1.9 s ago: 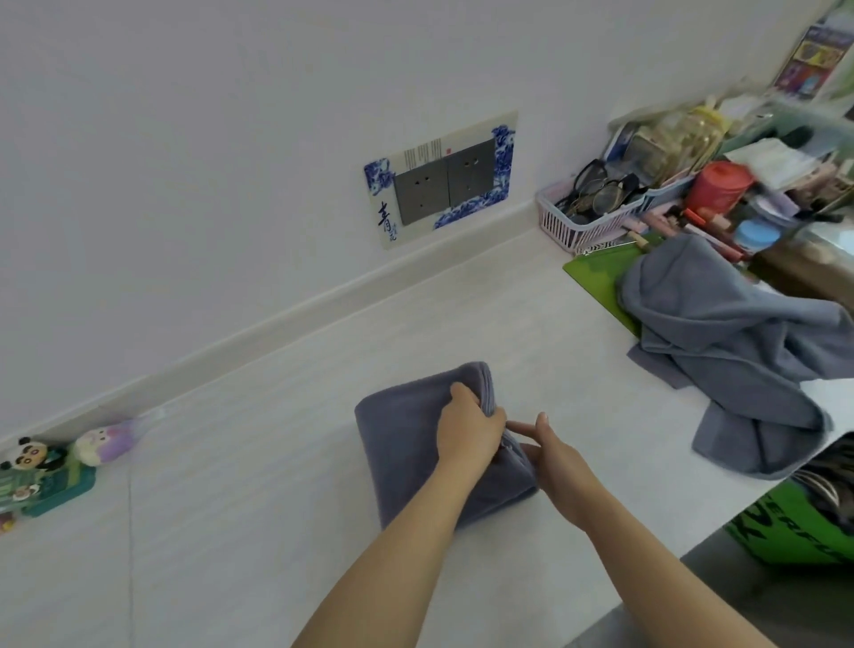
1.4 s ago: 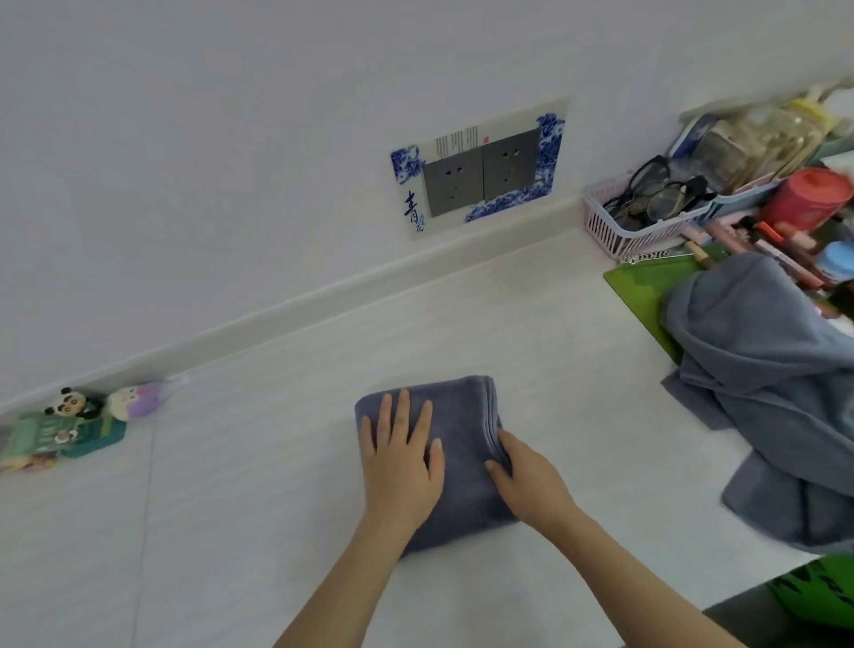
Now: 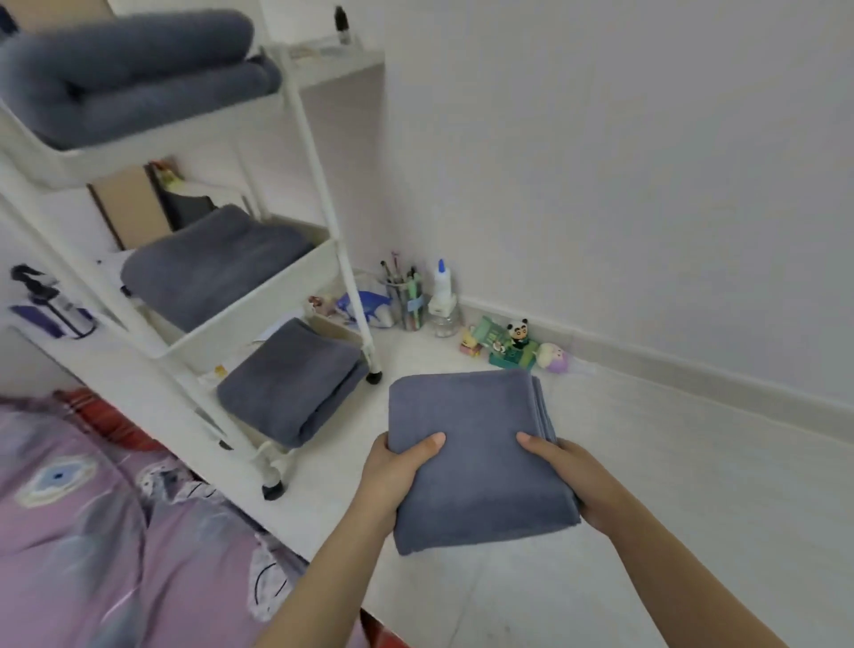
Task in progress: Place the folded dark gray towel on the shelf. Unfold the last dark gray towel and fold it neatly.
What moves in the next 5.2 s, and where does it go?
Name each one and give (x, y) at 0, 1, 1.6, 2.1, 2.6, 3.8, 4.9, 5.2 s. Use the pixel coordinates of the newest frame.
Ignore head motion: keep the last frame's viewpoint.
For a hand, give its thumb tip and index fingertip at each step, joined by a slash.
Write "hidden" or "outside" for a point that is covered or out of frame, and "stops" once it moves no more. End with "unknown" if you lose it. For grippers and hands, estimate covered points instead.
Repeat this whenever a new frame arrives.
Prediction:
dark gray towel: (480, 458) (302, 370) (294, 370) (263, 364) stops
left hand: (448, 435)/(429, 429) (233, 340)/(202, 364) (276, 368)/(235, 352) (512, 393)/(530, 394) outside outside outside outside
right hand: (517, 433)/(513, 443) (309, 327)/(329, 324) (315, 338)/(344, 333) (562, 392)/(567, 384) outside outside outside outside

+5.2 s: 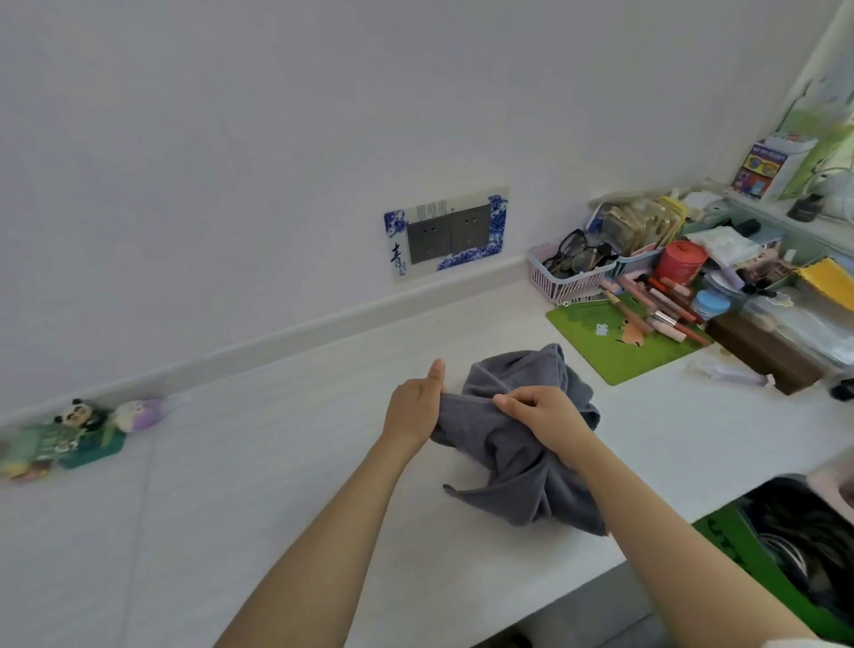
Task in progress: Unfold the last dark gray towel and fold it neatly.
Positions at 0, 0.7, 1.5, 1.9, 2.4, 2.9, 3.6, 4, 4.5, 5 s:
dark gray towel: (527, 438) (225, 497) (16, 424) outside (127, 548) (203, 553) (219, 551) (202, 562) (216, 540) (218, 530)
left hand: (439, 356)/(439, 406) (140, 403)/(141, 463) outside outside (86, 598)/outside (171, 596)/(175, 594) (248, 574)/(239, 529) (300, 524)/(298, 505) (343, 443)/(343, 430) (391, 419)/(380, 432)
right hand: (497, 395)/(495, 413) (284, 367)/(289, 383) (130, 213)/(140, 235) (92, 231)/(99, 252) (274, 514)/(289, 521) (309, 515)/(306, 503) (347, 517)/(356, 484) (393, 512)/(407, 479) (406, 436)/(413, 428) (378, 488)/(378, 487)

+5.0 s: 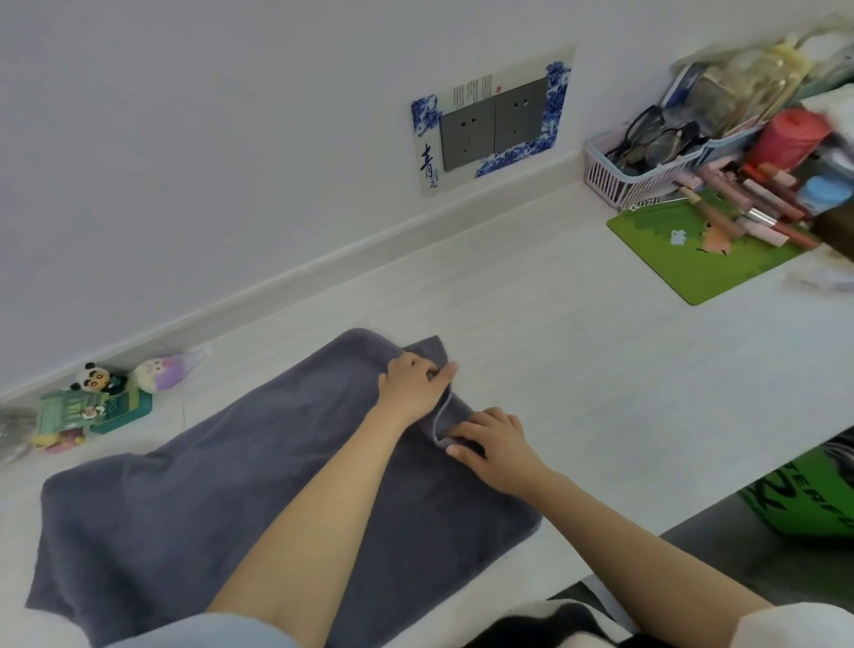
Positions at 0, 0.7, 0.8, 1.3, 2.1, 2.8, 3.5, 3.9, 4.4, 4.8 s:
dark gray towel: (287, 501) (301, 479) (306, 479) (432, 428) (581, 352) (589, 369) (574, 403) (623, 388) (636, 379) (618, 386)
left hand: (452, 362)/(438, 374) (446, 381)/(431, 372) (440, 375)/(428, 367) (514, 268)/(514, 272) (695, 308)/(676, 282) (541, 405)/(511, 386) (397, 412)/(350, 411) (538, 347)/(504, 305) (432, 358)/(407, 375) (398, 342)/(403, 355)
right hand: (451, 443)/(443, 435) (501, 434)/(514, 441) (508, 434)/(532, 442) (615, 378)/(628, 395) (738, 352)/(742, 323) (624, 407)/(612, 396) (514, 450)/(513, 420) (599, 400)/(584, 387) (549, 369)/(543, 351) (546, 353)/(551, 342)

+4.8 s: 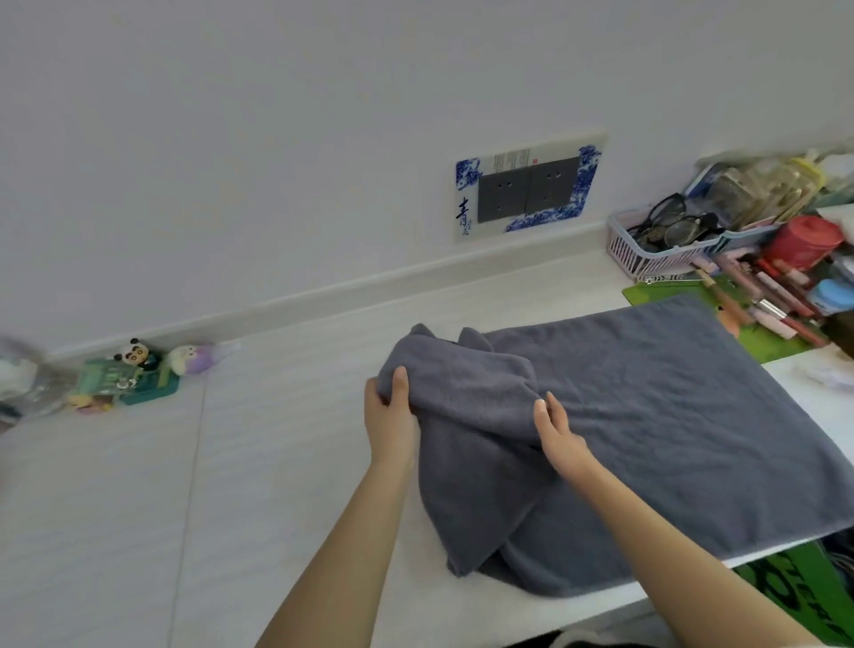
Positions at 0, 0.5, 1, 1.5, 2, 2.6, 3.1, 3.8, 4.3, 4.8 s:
dark gray towel: (600, 441) (470, 467) (444, 472) (402, 469) (354, 471) (343, 484) (337, 471) (325, 500) (315, 517) (364, 515)
left hand: (401, 365)/(404, 379) (232, 439)/(199, 436) (222, 454)/(233, 465) (165, 467)/(165, 478) (87, 460)/(97, 459) (130, 529)/(109, 522) (134, 500)/(122, 488) (86, 636)/(47, 614) (124, 624)/(100, 578) (352, 564)/(339, 506)
right hand: (538, 399)/(545, 391) (445, 433)/(457, 419) (377, 435)/(399, 424) (324, 415)/(338, 399) (342, 370)/(341, 382) (322, 384)/(322, 394) (269, 463)/(268, 455) (226, 615)/(242, 566) (247, 580)/(272, 522) (370, 545)/(387, 494)

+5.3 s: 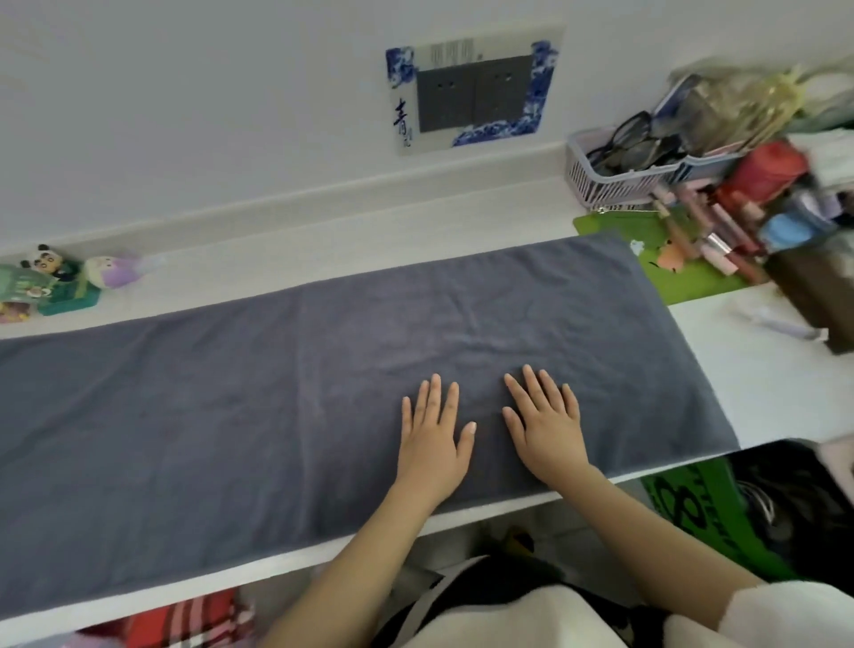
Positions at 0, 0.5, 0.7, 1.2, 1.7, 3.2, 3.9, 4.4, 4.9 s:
dark gray towel: (334, 408) (382, 400) (371, 403) (371, 407) (329, 414) (52, 468) (50, 475) (68, 464) (93, 452)
left hand: (466, 421)/(446, 378) (557, 406)/(540, 372) (566, 400)/(548, 377) (613, 377)/(585, 349) (488, 378)/(494, 372) outside outside outside outside
right hand: (500, 404)/(505, 373) (669, 376)/(724, 380) (669, 372)/(685, 382) (615, 344)/(582, 352) (548, 273)/(538, 272) outside outside outside (57, 481)/(70, 448)

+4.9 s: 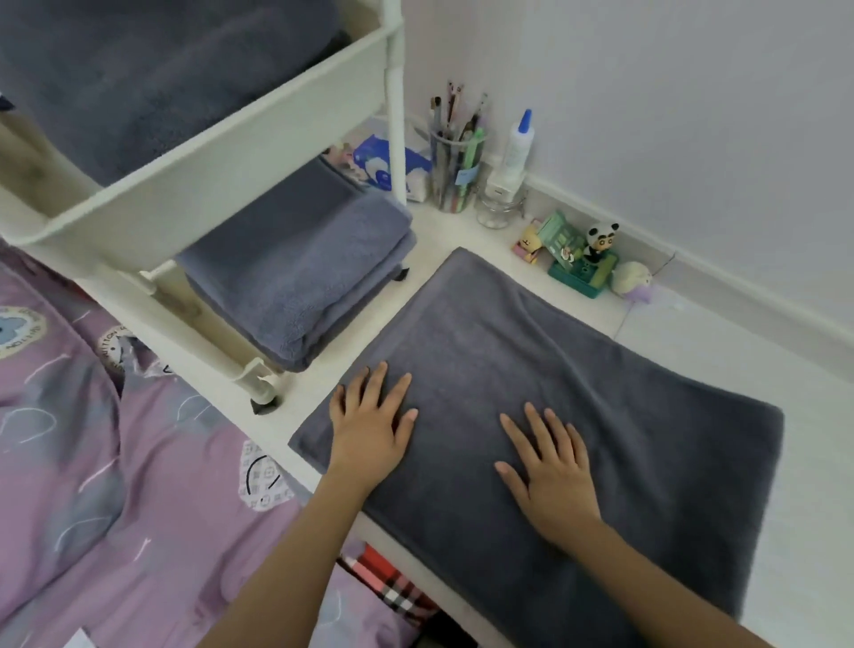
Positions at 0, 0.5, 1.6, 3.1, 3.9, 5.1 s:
dark gray towel: (547, 461) (728, 530) outside outside outside (848, 567)
left hand: (411, 408)/(403, 383) (636, 565)/(600, 562) outside/(804, 610) (694, 464)/(690, 435) (773, 356)/(722, 361) (775, 355)/(756, 348)
right hand: (504, 456)/(509, 419) (755, 514)/(734, 464) outside (850, 583)/(852, 559) outside outside

